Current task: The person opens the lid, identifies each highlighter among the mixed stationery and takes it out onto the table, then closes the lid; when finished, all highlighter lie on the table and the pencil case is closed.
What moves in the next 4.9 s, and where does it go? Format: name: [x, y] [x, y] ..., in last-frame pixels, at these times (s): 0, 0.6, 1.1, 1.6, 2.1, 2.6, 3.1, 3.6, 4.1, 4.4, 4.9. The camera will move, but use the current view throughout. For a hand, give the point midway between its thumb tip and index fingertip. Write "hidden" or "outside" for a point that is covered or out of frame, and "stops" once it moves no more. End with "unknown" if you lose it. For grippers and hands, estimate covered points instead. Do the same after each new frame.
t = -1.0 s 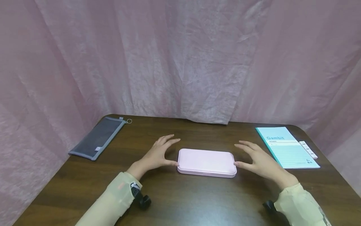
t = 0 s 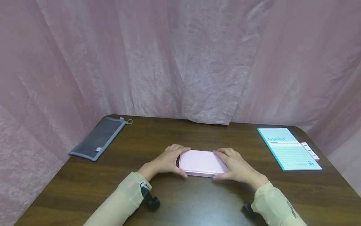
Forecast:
pink pencil case: [206, 163] [206, 163] [206, 163] [207, 164] [207, 165] [208, 164] [208, 163] [208, 159] [208, 156] stops
left hand: [188, 161] [188, 161] [188, 162] [187, 161] [188, 161] [186, 160] [181, 157] [180, 160] [185, 161] stops
right hand: [211, 164] [211, 163] [211, 163] [211, 162] [211, 161] [212, 156] [217, 148] [221, 139] [221, 137] stops

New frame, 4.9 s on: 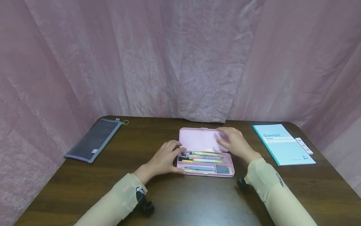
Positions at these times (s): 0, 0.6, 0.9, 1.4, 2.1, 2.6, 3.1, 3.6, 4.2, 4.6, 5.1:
right hand: [215, 135] [213, 140] [213, 142] [212, 141] [216, 135] [221, 139] [225, 151] [224, 161] [220, 163] stops

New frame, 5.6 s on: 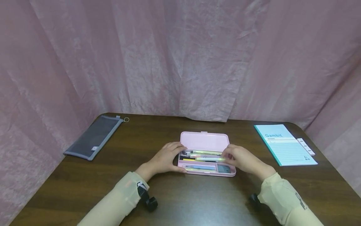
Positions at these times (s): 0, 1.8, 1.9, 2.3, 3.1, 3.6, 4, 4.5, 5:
pastel green highlighter: [212, 159] [247, 151] [249, 151] [252, 155] stops
right hand: [221, 160] [256, 154] [257, 156] [261, 158] [261, 161] [260, 156] [256, 147] [242, 147] [229, 153]

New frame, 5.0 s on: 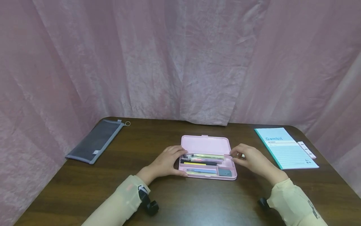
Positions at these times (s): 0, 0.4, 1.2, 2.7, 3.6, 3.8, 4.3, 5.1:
pastel pink highlighter: [206, 160] [206, 160] [207, 160] [224, 150] [247, 148] [249, 149] [252, 153] [252, 154]
right hand: [229, 157] [222, 160] [218, 163] [237, 152] [259, 153] [261, 155] [263, 158] [262, 158]

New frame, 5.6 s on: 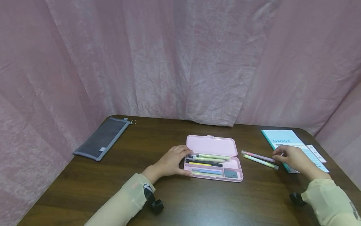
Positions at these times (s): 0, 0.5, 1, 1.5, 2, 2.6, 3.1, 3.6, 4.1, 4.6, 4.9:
pastel yellow-green highlighter: [214, 156] [214, 156] [214, 156] [214, 156] [214, 156] [214, 157] [214, 157] [214, 158] [214, 156] [219, 152] [223, 151]
right hand: [270, 157] [264, 148] [250, 145] [236, 150] [226, 156] [225, 160] [225, 162] [225, 161] [226, 158] [232, 155] [236, 154]

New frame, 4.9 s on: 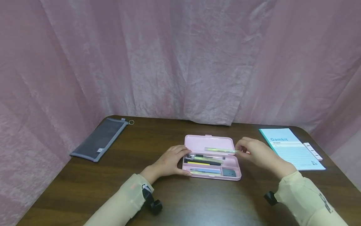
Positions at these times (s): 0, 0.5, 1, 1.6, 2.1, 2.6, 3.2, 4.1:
pastel yellow-green highlighter: [222, 150] [230, 149] [244, 151] [253, 158] [258, 161] stops
right hand: [234, 153] [244, 153] [256, 156] [266, 163] [269, 167] [269, 168] [269, 169] [268, 157]

